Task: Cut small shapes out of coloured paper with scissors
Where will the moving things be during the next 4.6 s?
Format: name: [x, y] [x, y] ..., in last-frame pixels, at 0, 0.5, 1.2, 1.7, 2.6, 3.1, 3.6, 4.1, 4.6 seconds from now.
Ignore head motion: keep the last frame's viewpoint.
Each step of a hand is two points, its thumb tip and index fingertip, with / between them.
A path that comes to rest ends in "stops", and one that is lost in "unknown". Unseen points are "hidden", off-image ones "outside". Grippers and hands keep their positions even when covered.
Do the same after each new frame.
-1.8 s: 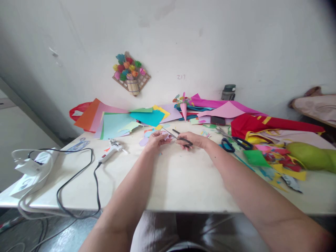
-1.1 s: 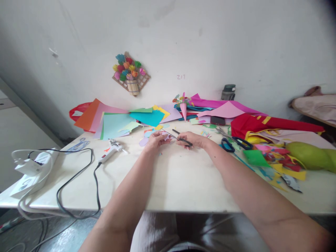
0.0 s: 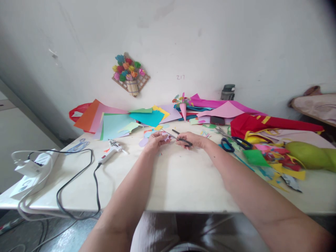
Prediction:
black-handled scissors: [177, 138] [177, 138] [178, 138] [178, 138] [179, 136] [180, 127] [188, 129] [195, 132] [196, 133]
lilac paper scrap: [164, 134] [164, 134] [164, 135] [164, 134] [165, 134] [164, 134] [160, 128] [161, 130] [159, 132]
left hand: [168, 135]/[164, 137] [168, 135]/[164, 137] [168, 135]/[164, 137] [168, 135]/[164, 138] [169, 136]/[166, 137] [170, 136]/[166, 137] [163, 130]/[162, 129] [163, 131]/[160, 128] [159, 129]/[158, 131]
right hand: [174, 144]/[177, 144] [175, 144]/[177, 144] [175, 144]/[177, 144] [175, 144]/[177, 144] [177, 142]/[179, 142] [174, 135]/[176, 130] [187, 134]/[188, 131] [197, 135]/[198, 133] [176, 137]/[176, 137]

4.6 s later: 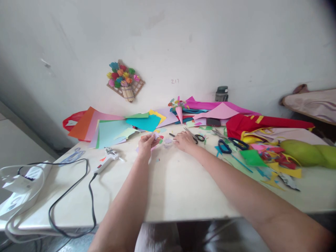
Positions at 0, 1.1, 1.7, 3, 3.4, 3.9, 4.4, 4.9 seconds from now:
lilac paper scrap: [156, 137] [156, 139] [163, 136] hidden hidden hidden hidden hidden
left hand: [156, 134]/[155, 136] [157, 134]/[157, 136] [161, 136]/[161, 139] [162, 134]/[163, 135] [168, 140]/[165, 143] stops
right hand: [174, 141]/[174, 141] [166, 136]/[168, 138] [171, 140]/[173, 141] stops

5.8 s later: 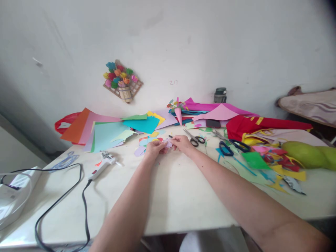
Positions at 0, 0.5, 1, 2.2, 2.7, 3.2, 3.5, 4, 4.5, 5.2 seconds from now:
larger lilac paper piece: [139, 151] [139, 151] [139, 151] hidden [138, 151] [141, 152] [143, 145] [156, 145] [161, 142] [166, 143]
left hand: [169, 142]/[165, 147] [168, 142]/[163, 144] [167, 142]/[165, 144] [153, 134]/[154, 136] [141, 147]/[137, 146] [143, 147]/[138, 150] [142, 139]/[139, 141] [156, 139]/[155, 143] [161, 137]/[161, 140] [166, 141]/[164, 144]
right hand: [169, 140]/[170, 144] [178, 133]/[178, 134] [203, 125]/[203, 126] [172, 139]/[173, 141] [172, 140]/[173, 142] [173, 141]/[173, 143] [174, 140]/[174, 142] [173, 139]/[174, 141] [172, 138]/[173, 140] [171, 140]/[171, 140]

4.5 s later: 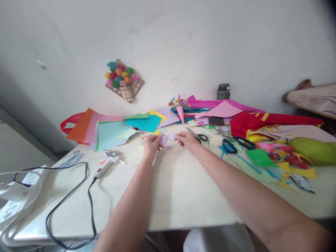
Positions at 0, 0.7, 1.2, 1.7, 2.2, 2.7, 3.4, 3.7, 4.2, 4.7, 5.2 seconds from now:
larger lilac paper piece: [163, 140] [168, 141] stops
left hand: [163, 135]/[163, 138] [168, 139]/[166, 142] [166, 137]/[168, 141] [169, 141]/[166, 142] [169, 141]/[166, 142] [170, 141]/[167, 141] [167, 139]/[168, 142] [170, 142]/[166, 144] stops
right hand: [174, 136]/[175, 138] [173, 138]/[173, 138] [171, 140]/[172, 141] [173, 135]/[174, 137] [172, 135]/[173, 141] [170, 140]/[175, 144] stops

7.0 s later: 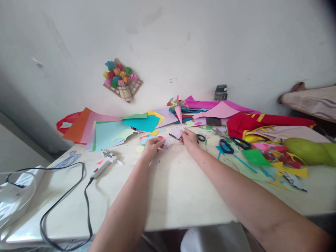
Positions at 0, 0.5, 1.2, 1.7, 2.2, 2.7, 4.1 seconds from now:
black-handled scissors: [196, 137] [196, 137] [196, 137] [196, 137] [196, 137] [193, 135] [171, 140]
small round lilac paper cutout: [177, 132] [168, 138] [158, 152] [176, 132] [168, 150] stops
larger lilac paper piece: [165, 142] [157, 137] [150, 135] [167, 144] [167, 141] [163, 139] [160, 136]
left hand: [165, 140]/[164, 144] [156, 135]/[156, 141] [149, 133]/[148, 137] [167, 143]/[164, 146] [167, 139]/[166, 141] [167, 138]/[164, 140] [161, 137]/[162, 136]
right hand: [179, 131]/[180, 136] [170, 138]/[169, 138] [160, 151]/[158, 151] [177, 130]/[179, 131] [168, 136]/[170, 140] [195, 138]/[196, 134] [169, 143]/[173, 144]

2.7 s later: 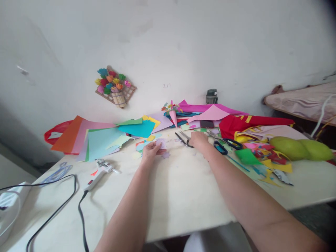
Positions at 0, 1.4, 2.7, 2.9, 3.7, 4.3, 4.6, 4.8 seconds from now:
black-handled scissors: [189, 139] [168, 145] stops
left hand: [163, 143]/[160, 145] [158, 142]/[158, 142] stops
right hand: [191, 141]/[191, 138] [166, 149]/[169, 149] [166, 150]/[169, 151] [166, 150]/[168, 151] [168, 153]/[169, 150] [167, 152]/[169, 150] [165, 150]/[170, 150] [165, 149]/[170, 150]

